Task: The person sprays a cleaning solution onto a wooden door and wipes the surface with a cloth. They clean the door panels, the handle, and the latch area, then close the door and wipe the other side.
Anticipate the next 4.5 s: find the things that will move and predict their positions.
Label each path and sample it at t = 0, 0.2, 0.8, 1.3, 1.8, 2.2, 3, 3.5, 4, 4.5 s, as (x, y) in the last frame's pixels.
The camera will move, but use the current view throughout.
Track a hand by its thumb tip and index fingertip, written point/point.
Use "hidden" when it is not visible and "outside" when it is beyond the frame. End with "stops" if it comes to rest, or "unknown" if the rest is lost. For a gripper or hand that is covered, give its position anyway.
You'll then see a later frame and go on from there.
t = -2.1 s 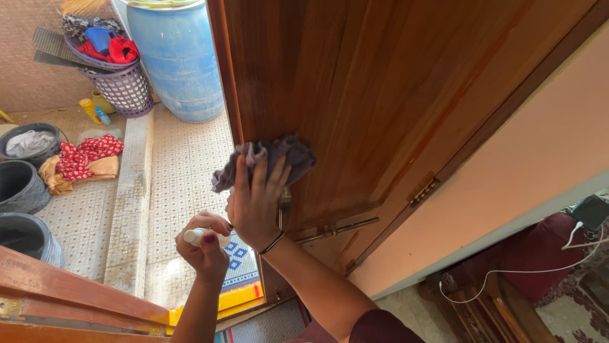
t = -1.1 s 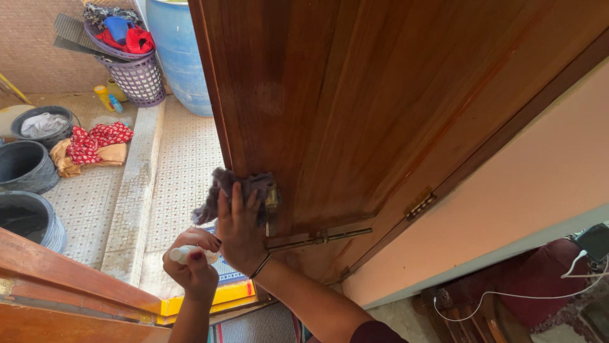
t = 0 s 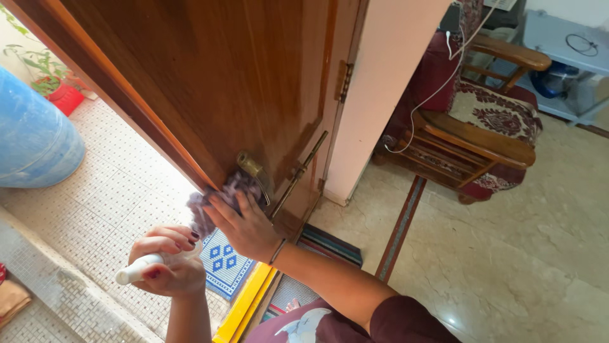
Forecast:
purple-grey cleaning cloth: (225, 200) (245, 222) (254, 173) (261, 206) (291, 200) (238, 177) (254, 207) (289, 201) (305, 99) (299, 63)
small white spray bottle: (145, 269) (150, 265) (185, 241) (231, 231) (207, 221) (128, 263) (146, 256) (181, 242) (231, 199) (262, 185)
wooden door with brass handle and bolt: (262, 100) (262, 100) (262, 100) (265, 98) (271, 94) (271, 94) (271, 94) (271, 94) (273, 78) (292, 47)
left hand: (152, 278)/(165, 251) (158, 274)/(168, 247) (195, 242)/(209, 223) (252, 226)/(243, 209) (211, 227)/(225, 208) (137, 273)/(151, 240) (154, 260)/(170, 235) (191, 240)/(207, 224) (243, 192)/(248, 187) (275, 166)/(264, 166)
right hand: (226, 225)/(209, 208) (253, 243)/(236, 227) (253, 187)/(259, 155) (258, 208)/(270, 187) (291, 213)/(294, 193) (215, 215)/(225, 178) (242, 231)/(256, 200) (286, 221)/(297, 194) (307, 119)/(307, 84) (275, 126)/(278, 94)

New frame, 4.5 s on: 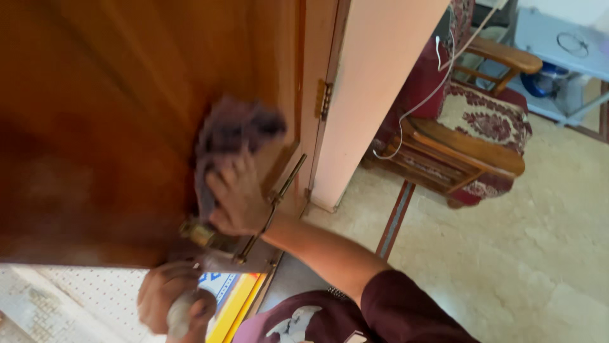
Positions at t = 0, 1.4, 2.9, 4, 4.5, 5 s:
purple-grey cleaning cloth: (233, 138) (358, 124) (351, 132) (331, 128) (277, 193) (284, 188)
small white spray bottle: (182, 313) (263, 247) (301, 242) (278, 253) (255, 323) (230, 312)
wooden door with brass handle and bolt: (219, 129) (217, 169) (217, 169) (217, 169) (217, 169) (214, 182)
left hand: (195, 292)/(190, 276) (248, 244)/(272, 245) (287, 239)/(311, 244) (264, 248)/(284, 247) (246, 325)/(262, 310) (230, 291)/(235, 303)
right hand: (208, 212)/(209, 176) (369, 132)/(366, 114) (367, 130)/(352, 120) (342, 139)/(334, 121) (283, 215)/(269, 206) (289, 196)/(273, 187)

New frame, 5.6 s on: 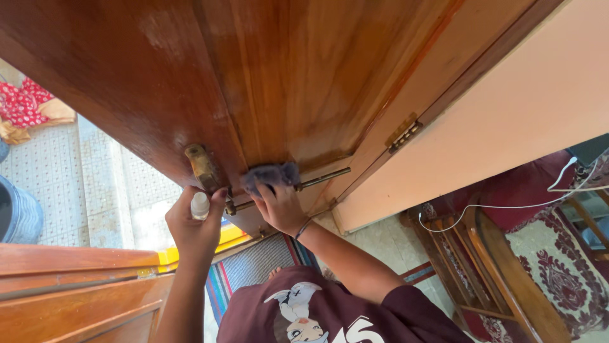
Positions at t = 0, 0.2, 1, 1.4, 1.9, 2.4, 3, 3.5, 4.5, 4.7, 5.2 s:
purple-grey cleaning cloth: (271, 177) (281, 179) (276, 185) (344, 166) (269, 193) (378, 162) (387, 147) (409, 112) (481, 89) (457, 114) (445, 74)
wooden door with brass handle and bolt: (285, 114) (287, 111) (293, 106) (298, 109) (299, 111) (299, 110) (300, 102) (291, 92) (293, 90) stops
right hand: (255, 198)/(256, 182) (278, 196)/(275, 183) (270, 205)/(266, 192) (349, 181)/(349, 168) (261, 213)/(254, 203) (393, 167)/(393, 155) (365, 147)/(398, 140) (431, 108)/(445, 93) (450, 101)/(481, 86) (441, 118)/(458, 109) (406, 102)/(433, 77)

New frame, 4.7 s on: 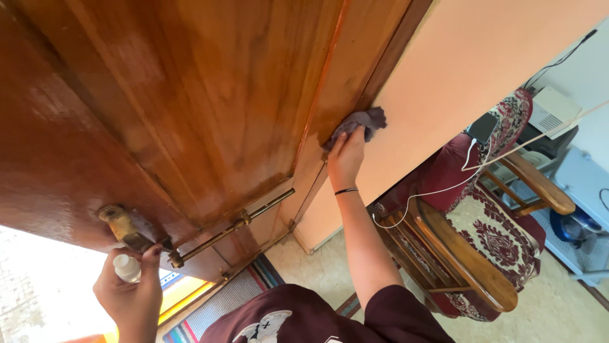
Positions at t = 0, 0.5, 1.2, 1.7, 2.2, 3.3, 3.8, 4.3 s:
purple-grey cleaning cloth: (357, 126) (323, 100) (356, 120) (358, 125) (318, 160) (264, 200) (223, 178) (218, 231)
small white spray bottle: (128, 268) (131, 272) (141, 267) (140, 268) (141, 269) (144, 268) (144, 273) (121, 284)
wooden door with brass handle and bolt: (211, 141) (210, 140) (204, 148) (199, 144) (205, 145) (205, 162) (198, 159) (189, 168)
left hand: (155, 246)/(147, 265) (157, 249)/(151, 268) (164, 248)/(155, 264) (165, 249)/(156, 258) (169, 248)/(157, 261) (171, 249)/(159, 265) (165, 255)/(158, 271) (142, 266)/(137, 285)
right hand: (345, 132)/(357, 121) (302, 129)/(315, 104) (357, 138)/(359, 120) (361, 131)/(365, 114) (301, 166)/(329, 150) (253, 218)/(268, 194) (218, 210)/(214, 185) (221, 247)/(215, 242)

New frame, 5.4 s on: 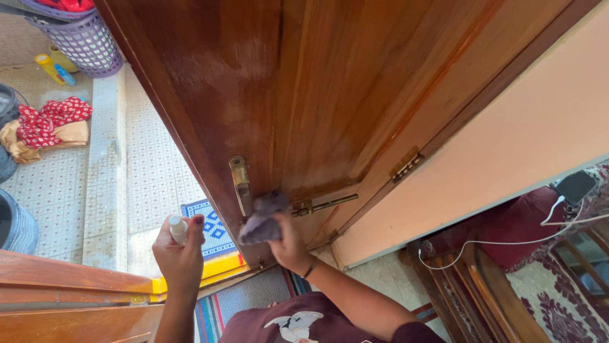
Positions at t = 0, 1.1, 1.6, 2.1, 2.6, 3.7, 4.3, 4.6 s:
purple-grey cleaning cloth: (264, 218) (332, 167) (282, 198) (259, 174) (201, 195) (354, 201) (305, 210) (358, 196)
small white spray bottle: (178, 229) (162, 236) (186, 228) (180, 231) (143, 260) (170, 252) (213, 237) (211, 243)
wooden door with brass handle and bolt: (309, 129) (309, 129) (309, 129) (309, 129) (309, 129) (309, 129) (302, 139) (323, 133)
left hand: (198, 217)/(196, 229) (182, 223)/(182, 230) (206, 217)/(204, 227) (200, 219)/(199, 228) (163, 242)/(163, 254) (191, 238)/(189, 252) (235, 226)/(224, 236) (231, 231)/(222, 241)
right hand: (265, 231)/(269, 211) (297, 192)/(314, 166) (274, 216)/(266, 206) (257, 193)/(243, 181) (204, 222)/(199, 206) (353, 215)/(353, 199) (306, 227)/(300, 220) (355, 212)/(355, 201)

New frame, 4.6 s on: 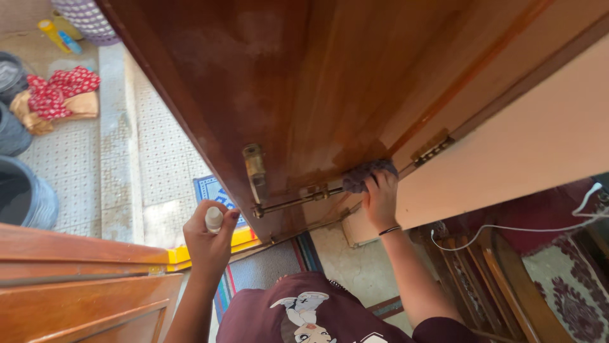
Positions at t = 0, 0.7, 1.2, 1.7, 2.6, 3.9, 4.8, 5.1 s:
purple-grey cleaning cloth: (368, 175) (352, 176) (445, 148) (408, 163) (460, 138) (361, 166) (214, 205) (217, 205)
small white spray bottle: (214, 220) (209, 219) (207, 211) (216, 203) (207, 202) (200, 220) (130, 273) (120, 284)
left hand: (234, 208)/(226, 218) (228, 209)/(222, 221) (228, 201)/(224, 209) (237, 194)/(233, 204) (228, 192)/(224, 203) (220, 212)/(217, 217) (151, 257)/(150, 266) (140, 267)/(140, 276)
right hand: (364, 192)/(365, 180) (351, 192)/(352, 186) (433, 155)/(447, 140) (401, 153)/(422, 148) (441, 141)/(470, 134) (337, 175)/(362, 165) (210, 230)/(209, 219) (213, 235)/(216, 221)

